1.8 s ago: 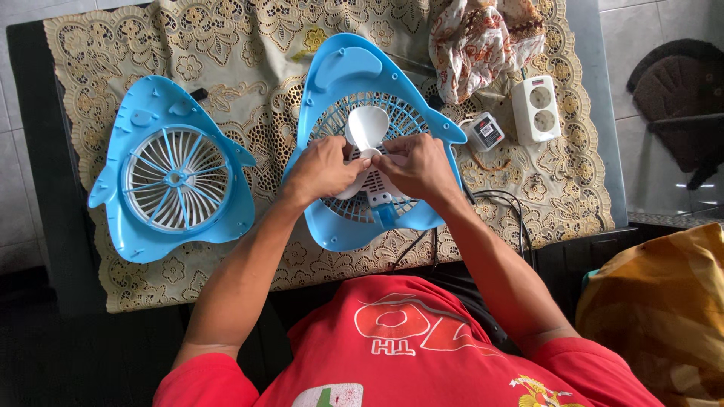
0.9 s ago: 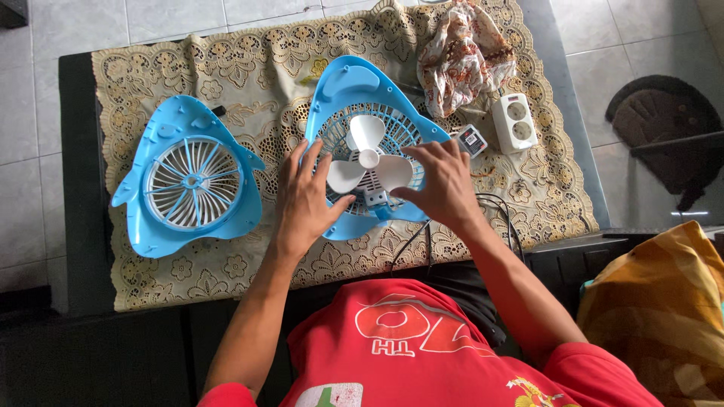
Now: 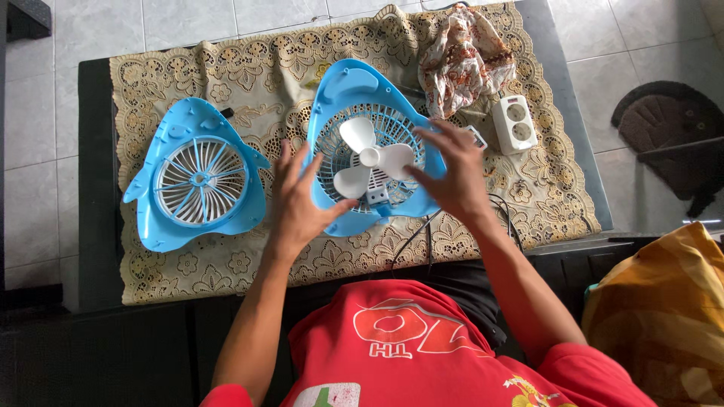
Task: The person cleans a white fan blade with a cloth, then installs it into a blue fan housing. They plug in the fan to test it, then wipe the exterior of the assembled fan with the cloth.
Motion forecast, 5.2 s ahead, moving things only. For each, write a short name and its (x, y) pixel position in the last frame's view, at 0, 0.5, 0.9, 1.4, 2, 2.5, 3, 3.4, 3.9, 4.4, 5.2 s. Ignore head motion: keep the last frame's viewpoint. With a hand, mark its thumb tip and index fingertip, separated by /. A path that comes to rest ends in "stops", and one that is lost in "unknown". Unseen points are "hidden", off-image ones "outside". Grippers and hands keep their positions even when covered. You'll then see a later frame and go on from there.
left hand: (351, 203)/(317, 160) (317, 202)/(323, 198) (307, 201)/(312, 197) (182, 230)/(164, 238) (246, 209)/(205, 208) (380, 171)/(372, 130) (379, 168)/(375, 146) (384, 173)/(377, 135) (426, 202)/(419, 164) (415, 202)/(408, 176) (438, 212)/(424, 181)
right hand: (412, 172)/(419, 130) (435, 192)/(437, 175) (435, 193)/(434, 177) (378, 170)/(374, 155) (416, 161)/(410, 152) (495, 198)/(502, 186) (437, 186)/(447, 173) (479, 188)/(488, 176) (529, 192)/(533, 179) (429, 148)/(437, 135) (422, 127)/(429, 107)

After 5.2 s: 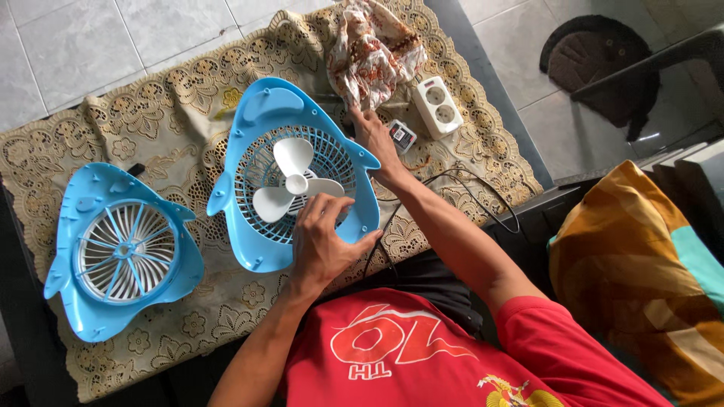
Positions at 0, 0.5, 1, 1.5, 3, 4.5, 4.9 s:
blue rear fan housing with motor: (295, 177) (297, 168) (304, 173) (304, 173) (304, 173) (280, 174) (284, 167)
black plug with power cord: (351, 116) (428, 115) (480, 104) (472, 107) (454, 117) stops
left hand: (375, 232)/(352, 205) (398, 190)/(391, 178) (452, 143)/(429, 77) (456, 139)/(428, 81) (242, 165)/(217, 160) (205, 216)/(225, 234) (206, 223)/(225, 233)
right hand: (349, 136)/(350, 114) (431, 123)/(424, 112) (481, 101)/(474, 102) (473, 107)/(471, 92) (370, 144)/(373, 140) (356, 154)/(350, 145) (374, 138)/(366, 131)

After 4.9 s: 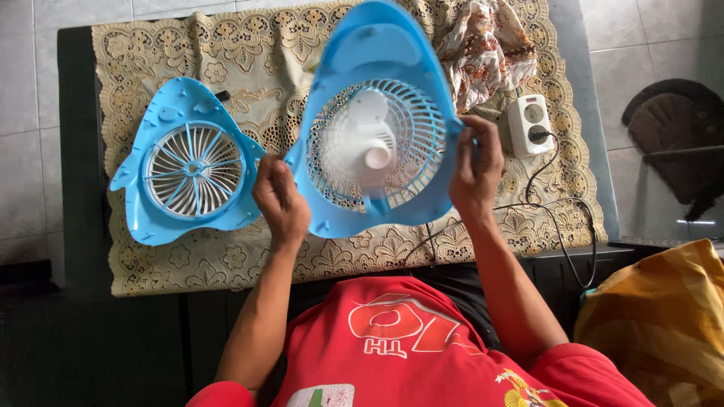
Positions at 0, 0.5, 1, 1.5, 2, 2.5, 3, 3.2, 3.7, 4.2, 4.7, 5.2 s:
blue rear fan housing with motor: (373, 130) (414, 140) (386, 139) (368, 125) (361, 136) (366, 141) (369, 144) (368, 144) stops
white three-blade fan propeller: (376, 157) (377, 157) (379, 157) (368, 151) (358, 154) (367, 156) (370, 154) (366, 151) (366, 145) stops
black plug with power cord: (539, 135) (539, 135) (539, 135) (539, 135) (539, 135) (539, 135) (539, 135) (539, 135) (539, 135) (539, 135) (550, 133) (553, 128)
left hand: (280, 162)/(290, 177) (355, 228)/(346, 204) (300, 201)/(304, 191) (261, 154)/(275, 164) (265, 141)/(273, 168) (277, 146)/(284, 176) (285, 148)/(294, 175) (287, 149)/(294, 170) (373, 118)/(361, 99) (517, 173)/(529, 142) (511, 175)/(532, 137) (517, 180)/(530, 141)
right hand: (466, 128)/(459, 119) (476, 125)/(467, 120) (473, 128)/(461, 124) (463, 136)/(453, 122) (446, 145)/(441, 126) (451, 134)/(439, 125) (452, 133)/(440, 125) (453, 132)/(441, 123) (563, 121)/(568, 108) (553, 134)/(556, 118) (544, 135)/(554, 129) (550, 126)/(561, 132)

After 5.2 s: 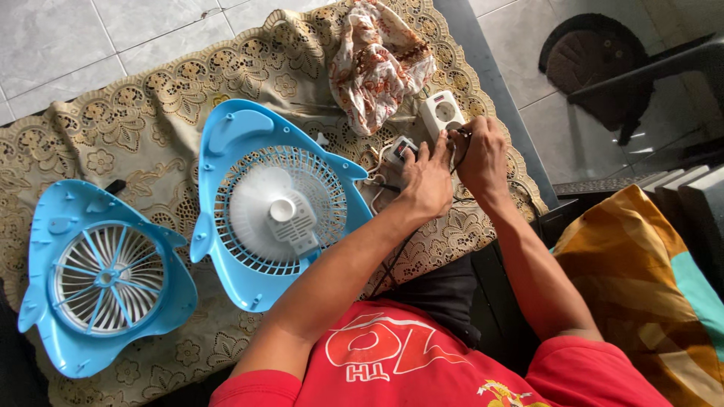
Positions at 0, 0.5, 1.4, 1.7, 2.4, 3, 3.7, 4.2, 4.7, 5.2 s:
blue front fan cover with cartoon eyes: (104, 276) (104, 276) (104, 276) (104, 276) (104, 276) (85, 263) outside (165, 200) (261, 203) (268, 203)
black plug with power cord: (457, 133) (458, 135) (486, 151) (476, 147) (470, 147) stops
left hand: (442, 188)/(444, 144) (444, 188)/(439, 156) (378, 223)/(377, 177) (228, 252)/(209, 230) (140, 311)/(97, 312) (59, 348)/(81, 337) outside (109, 301)/(144, 264) (182, 272)/(202, 258) (214, 261)/(198, 273)
right hand: (456, 129)/(467, 133) (458, 129)/(471, 133) (483, 150)/(486, 142) (489, 159)/(486, 150) (258, 230)/(248, 223) (130, 360)/(75, 335) (59, 368)/(3, 327) (239, 257)/(224, 221) (361, 224)/(348, 207) (350, 238)/(363, 201)

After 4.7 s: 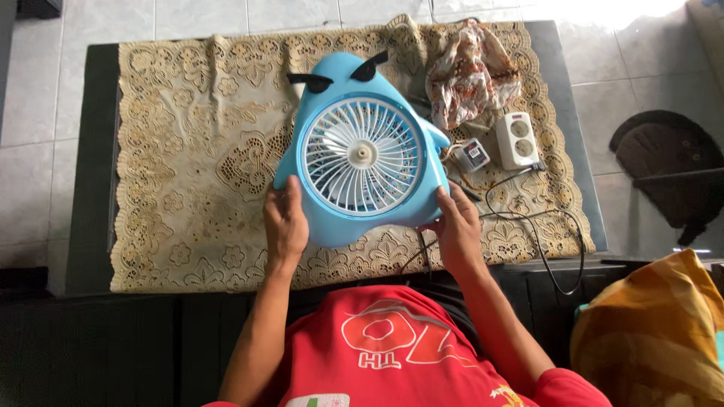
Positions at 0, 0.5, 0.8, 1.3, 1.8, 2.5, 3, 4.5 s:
blue front fan cover with cartoon eyes: (362, 151) (366, 155) (371, 155) (369, 158) (369, 155) (371, 158) (373, 160) (464, 187)
white and brown patterned cloth: (471, 75) (471, 75) (471, 75) (471, 75) (471, 75) (477, 83) (481, 75) (545, 195)
left hand: (290, 178)/(300, 181) (317, 179)/(294, 191) (320, 176)/(299, 191) (317, 172)/(296, 185) (295, 175)/(293, 153) (330, 163)/(291, 141) (320, 144)/(312, 153) (308, 174)/(302, 189)
right hand: (442, 189)/(431, 178) (425, 203)/(441, 181) (428, 203)/(444, 181) (427, 209)/(442, 191) (443, 167)/(445, 137) (444, 111)/(491, 71) (499, 69)/(502, 61) (556, 172)/(540, 173)

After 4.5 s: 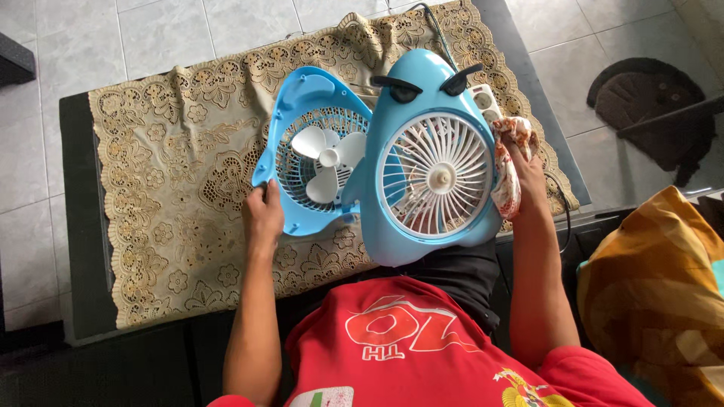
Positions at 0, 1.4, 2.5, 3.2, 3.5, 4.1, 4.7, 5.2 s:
blue rear fan housing with motor: (317, 153) (262, 162) stops
white three-blade fan propeller: (328, 157) (266, 164) stops
blue front fan cover with cartoon eyes: (432, 167) (487, 193) (428, 191) (396, 188) (404, 190) (400, 190) (396, 195) (385, 193)
white and brown patterned cloth: (511, 161) (588, 187) (494, 154) (435, 150) (458, 122) (431, 124) (438, 131) (424, 131)
left hand: (273, 181)/(271, 197) (443, 167)/(438, 173) (389, 170)/(393, 182) (356, 180)/(361, 186) (363, 189)/(366, 192) (362, 185)/(368, 179) (355, 180)/(366, 183) (345, 180)/(354, 183)
right hand: (511, 135)/(499, 139) (585, 166)/(581, 156) (419, 162)/(453, 114) (387, 158)/(402, 139) (426, 106)/(432, 94) (403, 106)/(405, 70) (373, 142)/(376, 92) (377, 159)/(369, 119)

